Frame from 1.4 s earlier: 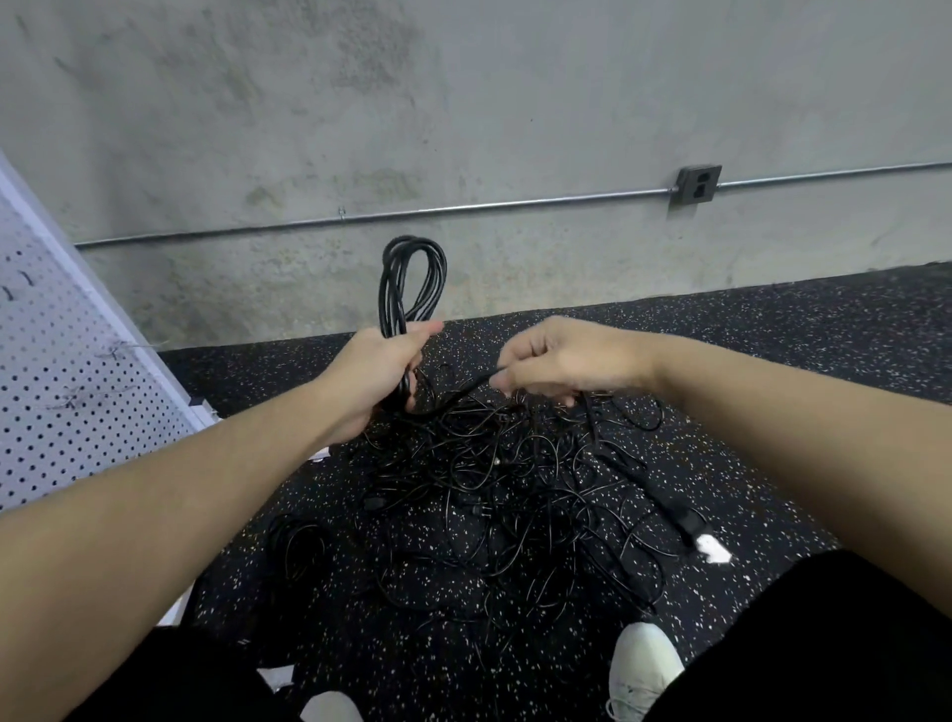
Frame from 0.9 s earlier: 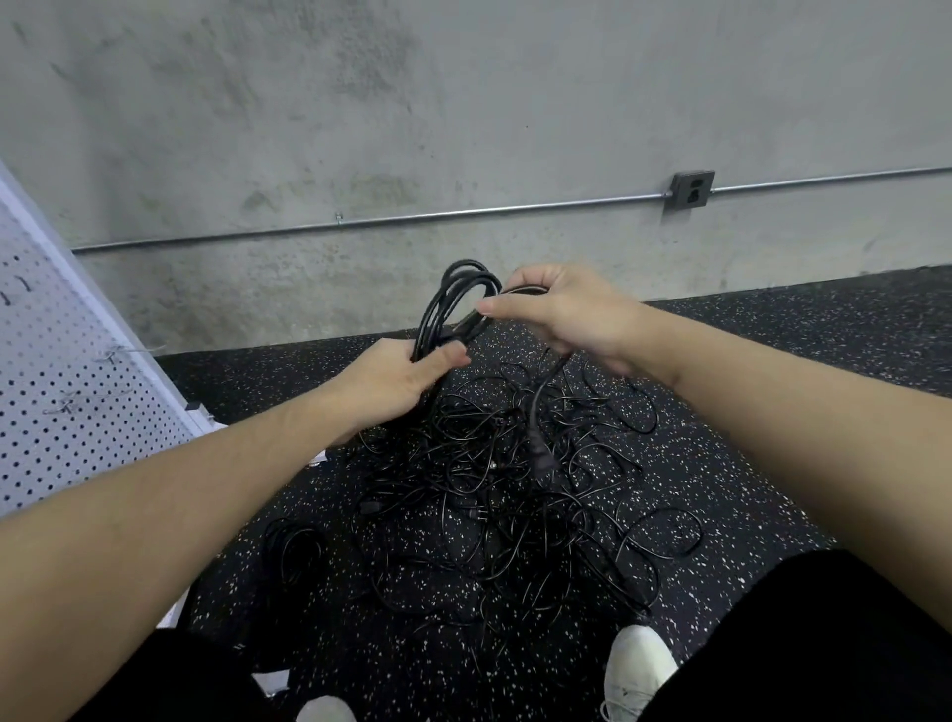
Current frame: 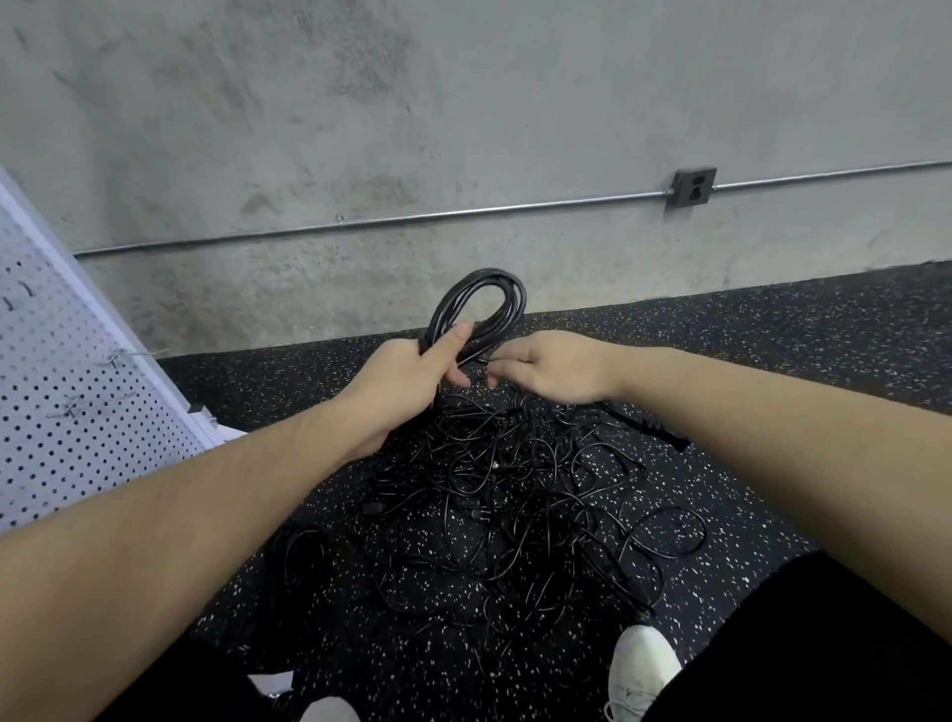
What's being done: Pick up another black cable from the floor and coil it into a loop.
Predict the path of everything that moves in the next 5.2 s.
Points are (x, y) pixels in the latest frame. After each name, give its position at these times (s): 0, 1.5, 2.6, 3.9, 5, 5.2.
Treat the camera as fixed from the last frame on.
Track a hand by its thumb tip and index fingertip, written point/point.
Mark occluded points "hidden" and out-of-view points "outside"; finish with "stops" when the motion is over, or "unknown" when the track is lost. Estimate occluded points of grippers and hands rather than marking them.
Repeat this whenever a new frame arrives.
black power cable with plug: (461, 335) (446, 359) (437, 341) (478, 321) (468, 324) (470, 329)
left hand: (470, 315)/(468, 385) (450, 348)/(415, 358) (428, 334)/(412, 319) (446, 320)/(465, 287) (459, 301)/(471, 331) (464, 307)/(483, 321)
right hand: (489, 364)/(491, 391) (461, 371)/(458, 363) (459, 381)/(489, 392) (506, 308)/(499, 312) (481, 292)/(476, 297) (484, 297)/(482, 310)

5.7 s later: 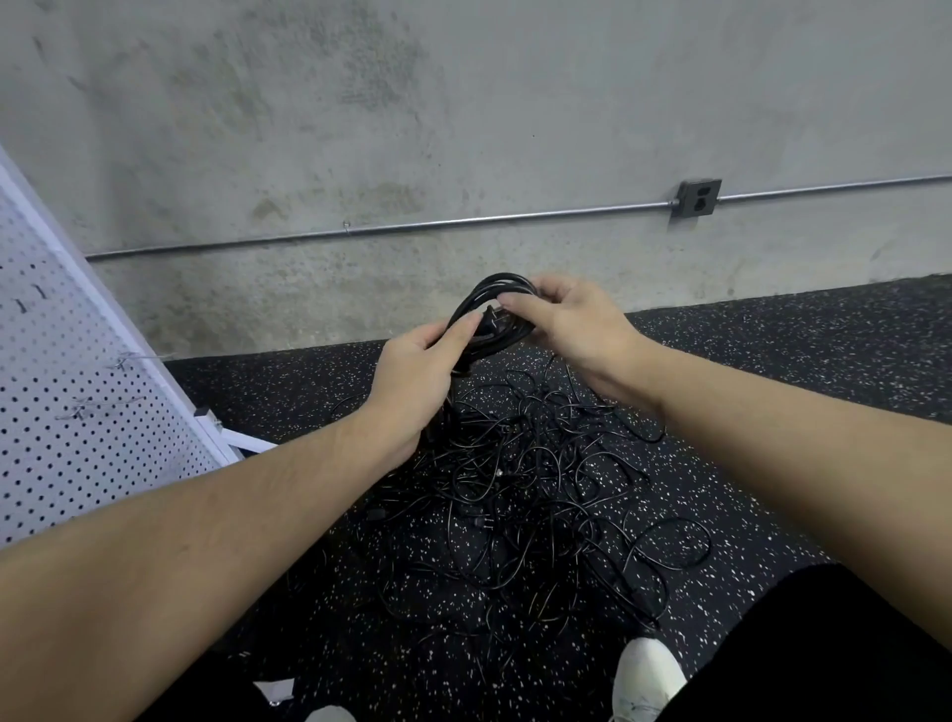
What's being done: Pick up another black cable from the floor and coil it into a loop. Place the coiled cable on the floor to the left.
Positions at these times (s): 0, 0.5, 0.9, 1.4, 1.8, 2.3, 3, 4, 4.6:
black power cable with plug: (480, 327) (457, 378) (460, 390) (471, 381) (483, 371) (449, 381) (354, 451) (298, 589) (301, 577)
long black cable: hidden hidden hidden hidden hidden hidden hidden (372, 572) (398, 568)
left hand: (478, 312)/(487, 318) (466, 337)/(478, 368) (468, 344)/(479, 390) (463, 337)/(481, 367) (481, 328)/(493, 368) (442, 335)/(458, 376) (362, 430)/(364, 439) (313, 593)/(289, 593) (365, 568)/(365, 562)
right hand: (503, 302)/(498, 304) (507, 339)/(476, 332) (497, 372)/(479, 358) (477, 375)/(498, 370) (491, 315)/(513, 329) (449, 345)/(466, 335) (348, 391)/(360, 389) (377, 543)/(380, 547) (441, 566)/(430, 568)

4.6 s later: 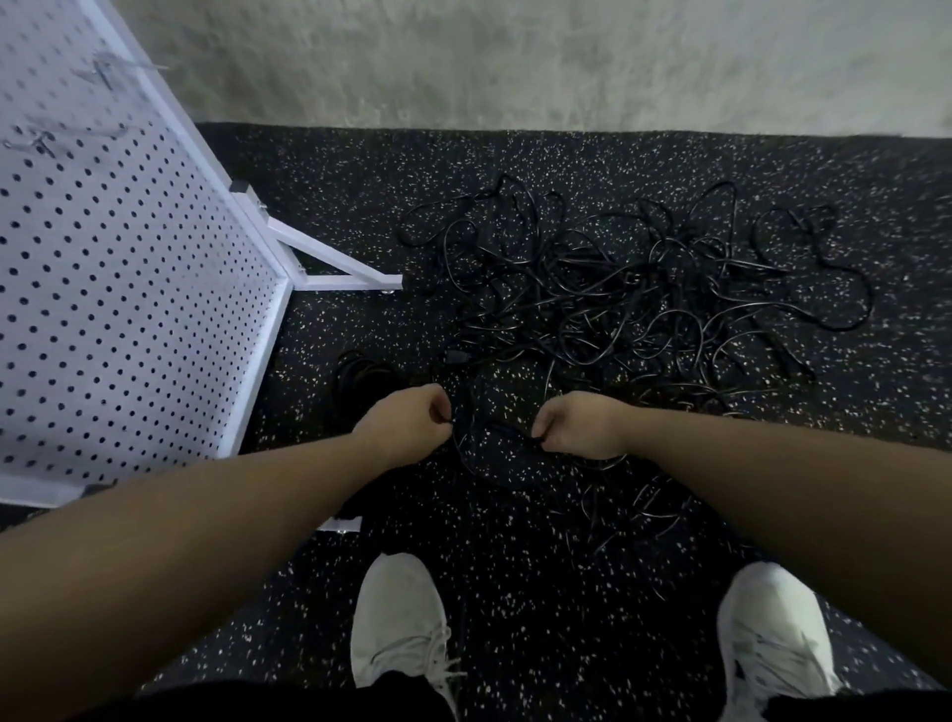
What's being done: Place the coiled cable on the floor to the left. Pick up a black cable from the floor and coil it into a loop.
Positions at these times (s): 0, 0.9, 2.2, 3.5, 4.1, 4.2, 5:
long black cable: (491, 432) (518, 482) outside outside outside outside outside
left hand: (451, 424)/(451, 417) (482, 498)/(490, 489) outside outside outside outside outside
right hand: (546, 440)/(532, 440) (548, 493)/(538, 476) outside outside outside outside outside

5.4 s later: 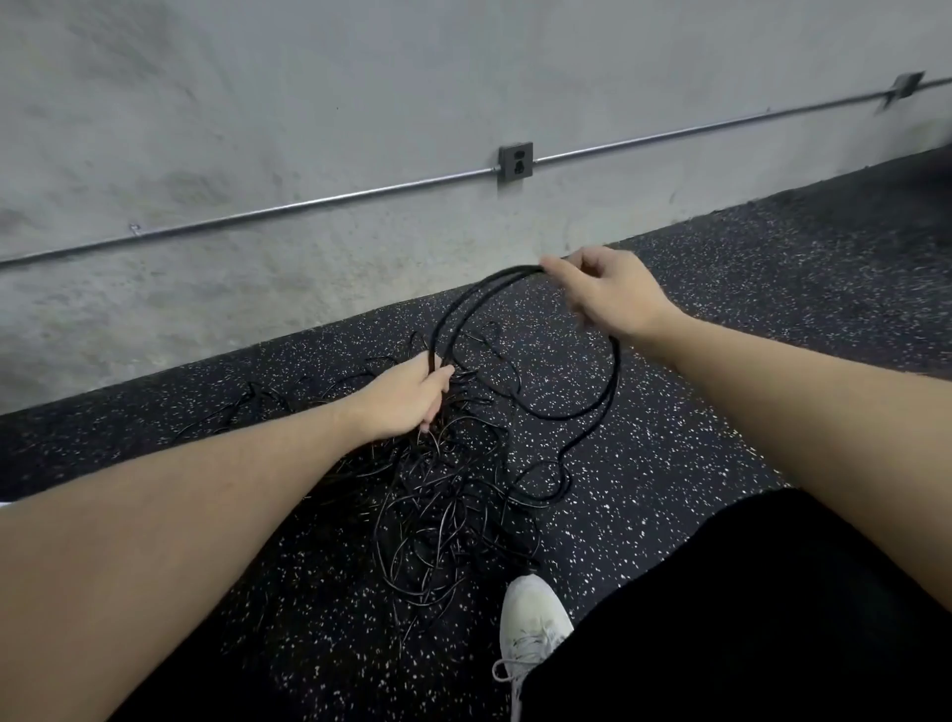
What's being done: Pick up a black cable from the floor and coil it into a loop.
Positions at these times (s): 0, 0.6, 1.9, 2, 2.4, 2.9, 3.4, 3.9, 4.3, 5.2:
long black cable: (521, 275) (540, 344) (552, 363) (556, 354) (560, 332) (600, 358) (595, 374) (576, 333) (578, 358) (570, 312)
left hand: (450, 364)/(448, 392) (519, 393)/(504, 388) (510, 395)/(501, 416) (512, 375)/(504, 400) (545, 341)/(539, 365) (531, 338)/(536, 362) (542, 335)/(539, 352) (538, 377)/(521, 418) (503, 382)/(508, 392) (477, 352)/(489, 382)
right hand: (542, 265)/(556, 290) (513, 359)/(548, 364) (557, 343)/(626, 343) (576, 331)/(626, 353) (539, 347)/(546, 346) (622, 300)/(603, 324) (613, 359)/(585, 340) (583, 315)/(631, 324) (610, 350)/(590, 341) (606, 323)/(589, 332)

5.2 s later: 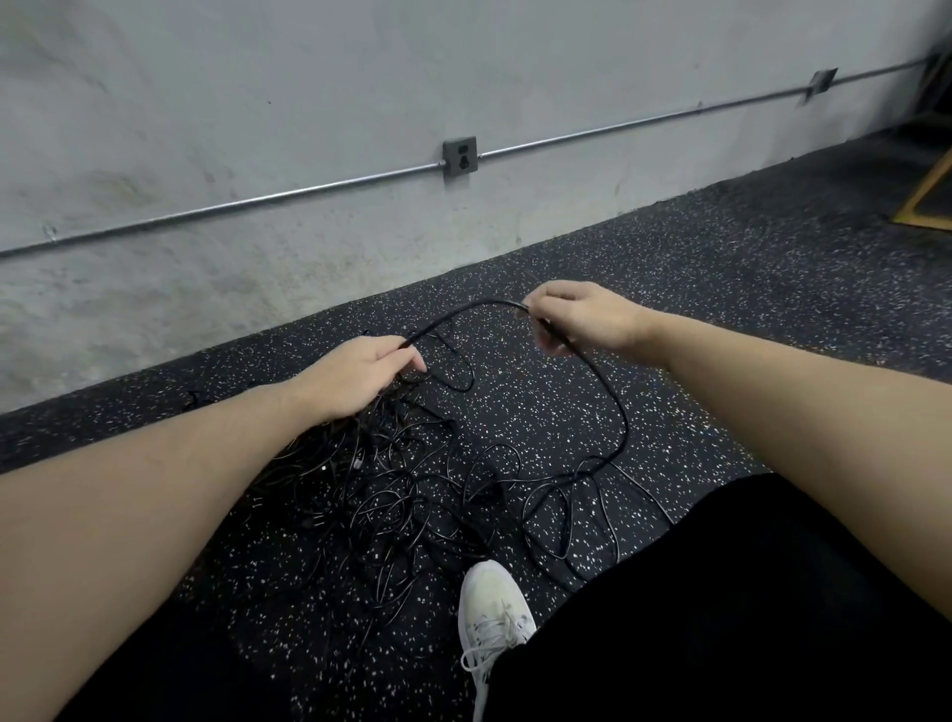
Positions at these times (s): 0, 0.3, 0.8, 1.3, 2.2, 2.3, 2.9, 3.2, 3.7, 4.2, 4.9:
long black cable: (498, 302) (488, 343) (480, 329) (572, 380) (479, 344) (571, 382) (476, 321) (474, 341) (496, 312) (471, 358) (505, 340)
left hand: (410, 346)/(424, 374) (460, 348)/(460, 368) (442, 366)/(437, 395) (457, 356)/(455, 392) (456, 327)/(432, 370) (441, 303)/(433, 366) (424, 360)/(412, 367) (461, 344)/(453, 347) (404, 386)/(405, 409) (455, 331)/(451, 345) (449, 356)/(444, 382)
right hand: (532, 312)/(518, 321) (492, 359)/(484, 357) (494, 320)/(497, 344) (463, 367)/(479, 377) (457, 360)/(474, 351) (446, 348)/(479, 348) (504, 312)/(508, 309) (475, 356)/(477, 364) (527, 281)/(539, 322) (485, 370)/(469, 372) (538, 338)/(544, 351)

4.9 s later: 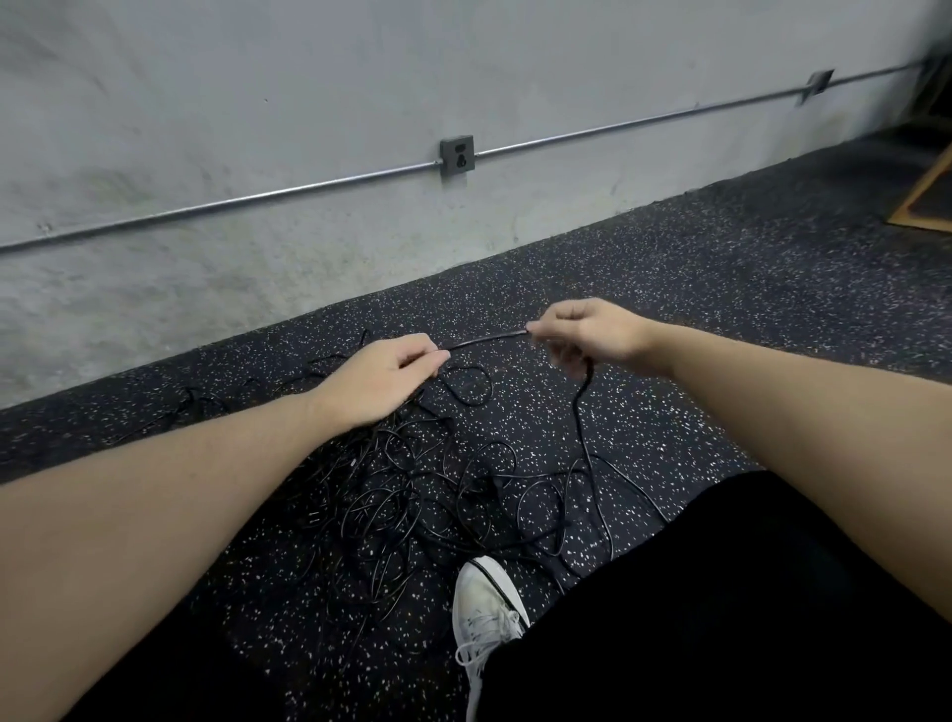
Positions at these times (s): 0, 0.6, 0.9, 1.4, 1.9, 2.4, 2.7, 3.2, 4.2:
long black cable: (498, 336) (562, 382) (502, 342) (467, 367) (488, 315) (481, 343) (486, 323) (496, 362) (512, 346)
left hand: (443, 352)/(437, 378) (469, 328)/(472, 395) (442, 392)/(422, 419) (469, 302)/(477, 334) (444, 346)/(431, 387) (463, 294)/(468, 334) (442, 356)/(432, 410) (467, 374)/(470, 336) (461, 381)/(463, 350)
right hand: (531, 335)/(537, 348) (461, 354)/(508, 352) (520, 320)/(553, 337) (469, 371)/(485, 377) (498, 305)/(538, 328) (458, 367)/(485, 361) (495, 300)/(542, 307) (492, 333)/(480, 330) (530, 349)/(507, 323)

